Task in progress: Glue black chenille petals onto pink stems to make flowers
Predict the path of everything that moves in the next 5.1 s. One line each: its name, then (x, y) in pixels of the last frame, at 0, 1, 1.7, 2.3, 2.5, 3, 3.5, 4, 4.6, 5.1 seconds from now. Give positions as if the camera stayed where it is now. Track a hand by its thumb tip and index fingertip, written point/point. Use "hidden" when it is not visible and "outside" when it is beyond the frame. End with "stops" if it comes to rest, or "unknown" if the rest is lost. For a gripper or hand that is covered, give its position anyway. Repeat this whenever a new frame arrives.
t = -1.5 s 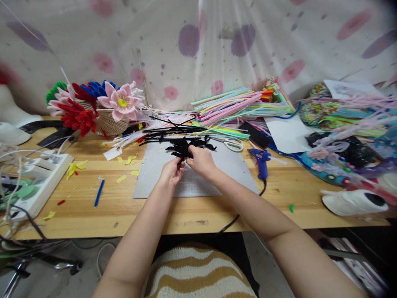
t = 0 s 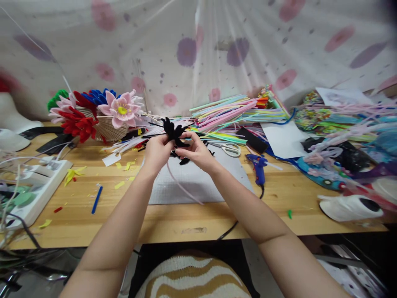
black chenille flower on pink stem: (173, 134) (176, 150) (176, 151) (175, 151) (173, 149) (174, 152) (172, 152) (160, 142) (173, 151) (169, 154)
left hand: (176, 141)/(176, 143) (181, 157)/(178, 162) (180, 160)/(179, 164) (173, 156)/(175, 161) (170, 153)/(171, 158) (167, 157)/(168, 162) (162, 157)/(164, 161) (160, 152)/(160, 155) (173, 156)/(177, 157) (168, 160)/(170, 159)
right hand: (178, 151)/(182, 139) (180, 158)/(180, 153) (183, 158)/(179, 157) (180, 157)/(183, 160) (181, 151)/(182, 163) (184, 150)/(186, 161) (187, 155)/(187, 164) (194, 153)/(193, 158) (189, 160)/(192, 163) (191, 161)/(193, 163)

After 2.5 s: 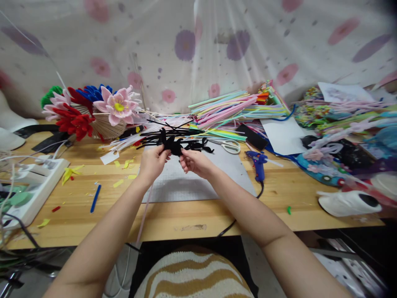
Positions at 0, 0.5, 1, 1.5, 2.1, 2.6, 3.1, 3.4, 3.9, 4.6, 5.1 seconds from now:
black chenille flower on pink stem: (172, 147) (173, 149) (171, 150) (158, 140) (172, 148) (168, 151) (163, 151) (162, 151) (168, 152) (161, 154) (161, 155)
black chenille petal: (183, 159) (183, 159) (183, 159) (183, 159) (183, 159) (183, 159) (183, 159) (184, 158) (184, 154) (178, 159) (172, 158)
left hand: (169, 151)/(170, 155) (165, 154)/(167, 160) (161, 155)/(162, 159) (158, 149)/(159, 153) (172, 154)/(176, 154) (167, 157)/(169, 156) (162, 155)/(167, 157) (164, 156)/(165, 159) (167, 157)/(170, 158) (174, 162)/(172, 155) (176, 160)/(173, 159)
right hand: (180, 149)/(181, 161) (183, 147)/(186, 158) (186, 153)/(187, 161) (193, 151)/(193, 155) (188, 157)/(191, 160) (190, 158)/(192, 161) (196, 154)/(195, 153) (191, 157)/(191, 158) (189, 157)/(191, 159) (183, 157)/(185, 163) (190, 155)/(189, 159)

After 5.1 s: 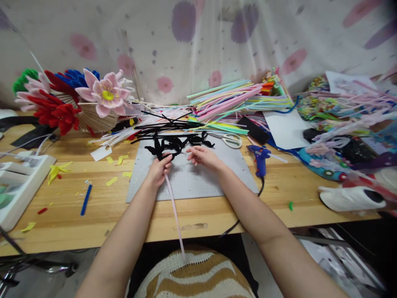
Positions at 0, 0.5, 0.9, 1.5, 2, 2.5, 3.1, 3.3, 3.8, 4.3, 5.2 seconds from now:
blue hot glue gun: (260, 156) (260, 156) (261, 150) (202, 153) stops

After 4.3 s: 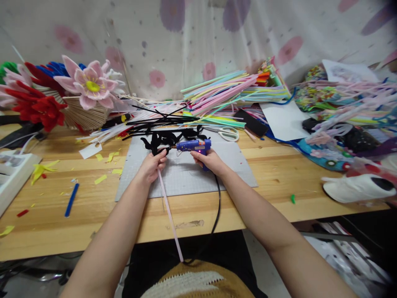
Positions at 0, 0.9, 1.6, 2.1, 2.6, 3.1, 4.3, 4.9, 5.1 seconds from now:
blue hot glue gun: (195, 147) (197, 146) (197, 145) (197, 145) (197, 144) (198, 144) (194, 146) (231, 135) (255, 134)
left hand: (168, 151)/(166, 150) (167, 150)/(165, 151) (167, 150)/(165, 151) (167, 150)/(165, 151) (167, 150)/(164, 150) (166, 150)/(164, 151) (167, 151)/(166, 150) (163, 150)/(162, 150) (160, 149)/(160, 149)
right hand: (191, 152)/(196, 160) (192, 151)/(197, 159) (192, 150)/(198, 159) (192, 149)/(198, 158) (192, 149)/(198, 157) (193, 149)/(199, 157) (190, 152)/(195, 160) (224, 138)/(223, 145) (247, 137)/(244, 141)

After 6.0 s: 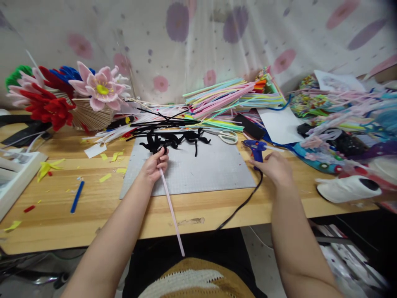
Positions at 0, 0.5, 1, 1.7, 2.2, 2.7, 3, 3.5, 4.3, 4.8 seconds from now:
black chenille flower on pink stem: (153, 147) (156, 147) (162, 145) (168, 143) (171, 146) (173, 145) (173, 146) (173, 145) (173, 134) (175, 149)
black chenille petal: (164, 149) (168, 150) (176, 145) (188, 142) (183, 145) (183, 147) (182, 148) (182, 148) (181, 147) hidden
left hand: (164, 149)/(164, 149) (170, 149)/(167, 150) (162, 144)/(169, 148) (167, 150)/(172, 151) (168, 152)/(176, 153) (173, 153)/(180, 155) (173, 153)/(180, 156) (179, 150)/(180, 159) (171, 145)/(167, 150) (172, 159)/(171, 157)
right hand: (248, 161)/(261, 161) (171, 156)/(174, 154) (181, 143)/(186, 145) (200, 147)/(196, 142) (183, 149)/(184, 147) (183, 150)/(182, 147) (182, 151)/(181, 149) (182, 150)/(182, 149) (186, 148)/(183, 148) (177, 157)/(174, 157)

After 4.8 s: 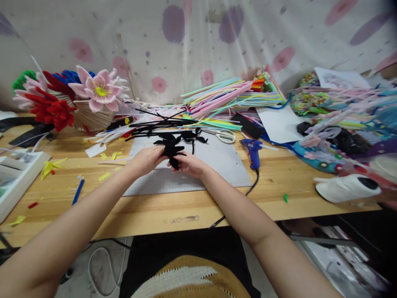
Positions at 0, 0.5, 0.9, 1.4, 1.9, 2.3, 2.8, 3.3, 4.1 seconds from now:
black chenille flower on pink stem: (171, 149) (175, 154) (171, 153) (164, 149) (165, 150) (167, 150) (166, 149) (163, 140) (164, 145)
left hand: (168, 159)/(167, 156) (170, 162)/(169, 161) (166, 158)/(166, 158) (158, 155)/(157, 156) (161, 156)/(159, 155) (162, 154)/(159, 154) (162, 156)/(158, 157) (162, 147)/(161, 149) (163, 152)/(168, 152)
right hand: (172, 156)/(170, 157) (171, 154)/(171, 160) (172, 156)/(170, 163) (175, 157)/(178, 162) (178, 156)/(178, 162) (177, 160)/(180, 164) (176, 160)/(179, 164) (195, 137)/(187, 146) (185, 146)/(183, 152)

